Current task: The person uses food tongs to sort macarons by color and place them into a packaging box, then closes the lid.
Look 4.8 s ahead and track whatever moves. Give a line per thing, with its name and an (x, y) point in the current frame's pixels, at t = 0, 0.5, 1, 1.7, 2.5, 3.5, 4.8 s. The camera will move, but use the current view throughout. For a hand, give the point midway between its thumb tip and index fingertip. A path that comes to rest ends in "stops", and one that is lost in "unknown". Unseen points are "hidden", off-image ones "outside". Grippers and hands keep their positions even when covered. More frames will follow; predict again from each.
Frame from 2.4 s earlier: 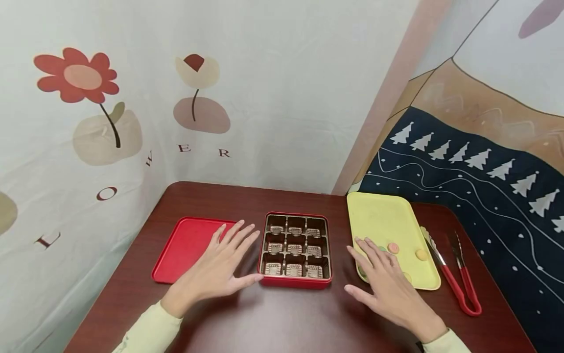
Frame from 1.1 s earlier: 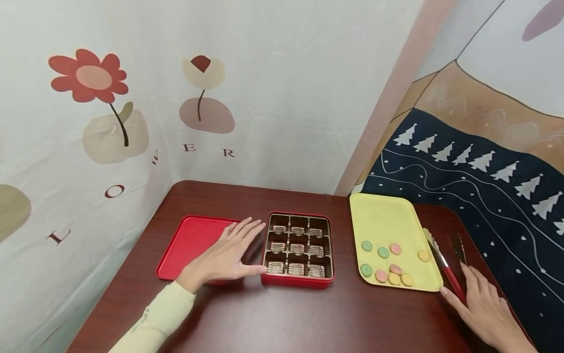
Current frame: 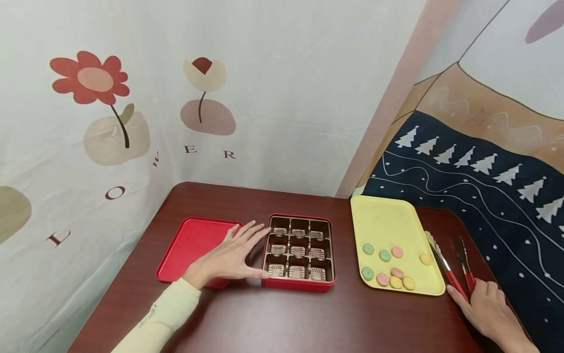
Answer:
red-handled metal food tongs: (458, 274) (460, 272) (469, 271) (434, 266) (418, 273) (417, 271) (367, 272)
green macaron: (385, 255) (385, 255) (385, 255) (385, 255) (385, 255) (387, 253) (337, 256)
right hand: (460, 289) (464, 292) (475, 291) (442, 279) (424, 284) (422, 282) (370, 286)

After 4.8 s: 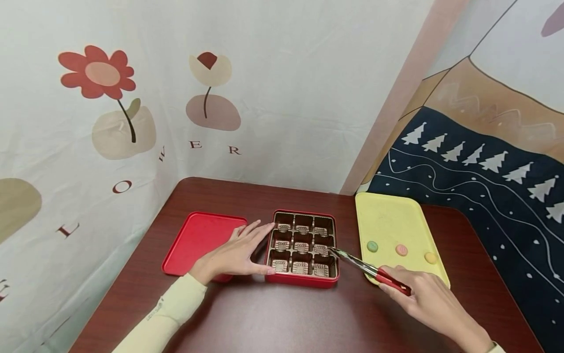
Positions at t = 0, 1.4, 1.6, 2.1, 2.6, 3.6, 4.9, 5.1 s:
red-handled metal food tongs: (370, 270) (357, 279) (359, 278) (393, 277) (403, 270) (403, 268) (392, 263) (380, 263)
green macaron: (340, 253) (321, 271) stops
green macaron: (372, 246) (372, 246) (372, 246) (372, 246) (372, 246) (372, 246) (365, 244) (354, 244)
right hand: (373, 283) (362, 288) (367, 288) (397, 288) (409, 280) (406, 280) (395, 275) (381, 276)

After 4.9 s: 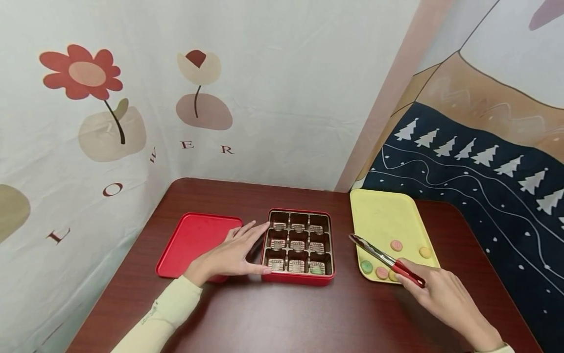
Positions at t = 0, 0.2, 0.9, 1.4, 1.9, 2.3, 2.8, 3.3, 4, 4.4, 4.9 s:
red-handled metal food tongs: (386, 260) (374, 260) (337, 266) (329, 272) (328, 272) (329, 270) (337, 271) (355, 270) (399, 274) (404, 280) (404, 280)
green macaron: (360, 241) (348, 241) (312, 254) (302, 261) (295, 267) stops
right hand: (389, 271) (375, 273) (342, 277) (333, 281) (332, 281) (336, 280) (344, 282) (360, 281) (402, 288) (406, 293) (409, 292)

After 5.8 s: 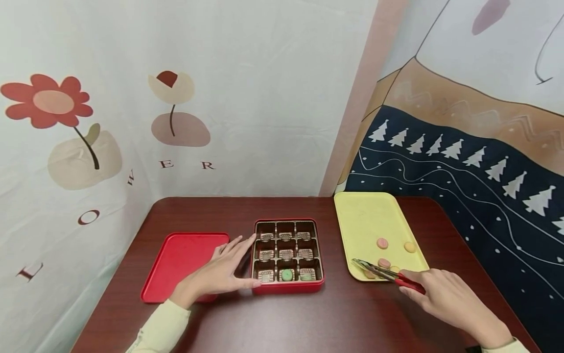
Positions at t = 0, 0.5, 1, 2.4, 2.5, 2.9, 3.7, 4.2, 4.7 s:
red-handled metal food tongs: (389, 275) (372, 261) (328, 259) (293, 274) (294, 274) (304, 273) (342, 271) (375, 273) (402, 275)
green macaron: (360, 265) (342, 248) (300, 250) (266, 274) stops
right hand: (394, 286) (375, 273) (333, 268) (299, 280) (300, 282) (312, 280) (348, 283) (379, 284) (408, 288)

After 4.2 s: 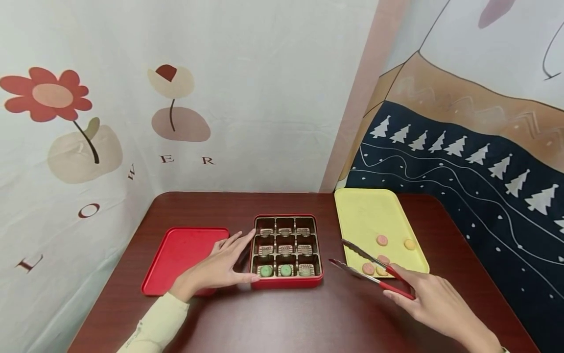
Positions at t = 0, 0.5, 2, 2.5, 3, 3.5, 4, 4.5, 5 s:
red-handled metal food tongs: (374, 270) (400, 272) (417, 272) (391, 253) (367, 246) (341, 245) (330, 249) stops
pink macaron: (382, 260) (382, 260) (389, 255) (363, 237) (338, 232) (313, 233) (303, 239) (304, 242) (306, 251)
right hand: (378, 281) (407, 285) (417, 282) (395, 266) (370, 257) (345, 256) (333, 260) (332, 258) (339, 262)

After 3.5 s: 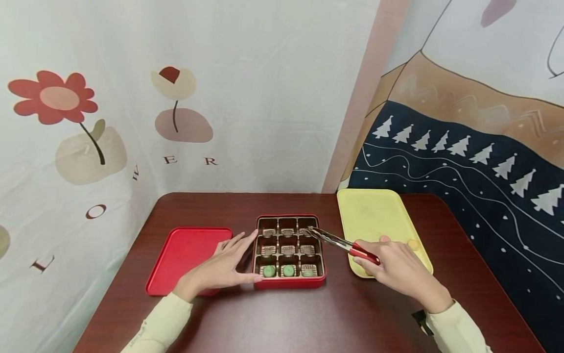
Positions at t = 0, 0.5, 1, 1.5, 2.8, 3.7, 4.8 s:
red-handled metal food tongs: (344, 245) (332, 249) (331, 250) (335, 249) (386, 271) (402, 276) (384, 255)
pink macaron: (316, 233) (305, 239) (307, 243) (308, 251) stops
pink macaron: (371, 269) (371, 269) (371, 269) (371, 269) (371, 269) (373, 264) (356, 241)
right hand: (347, 256) (335, 260) (335, 258) (341, 262) (390, 283) (407, 289) (388, 266)

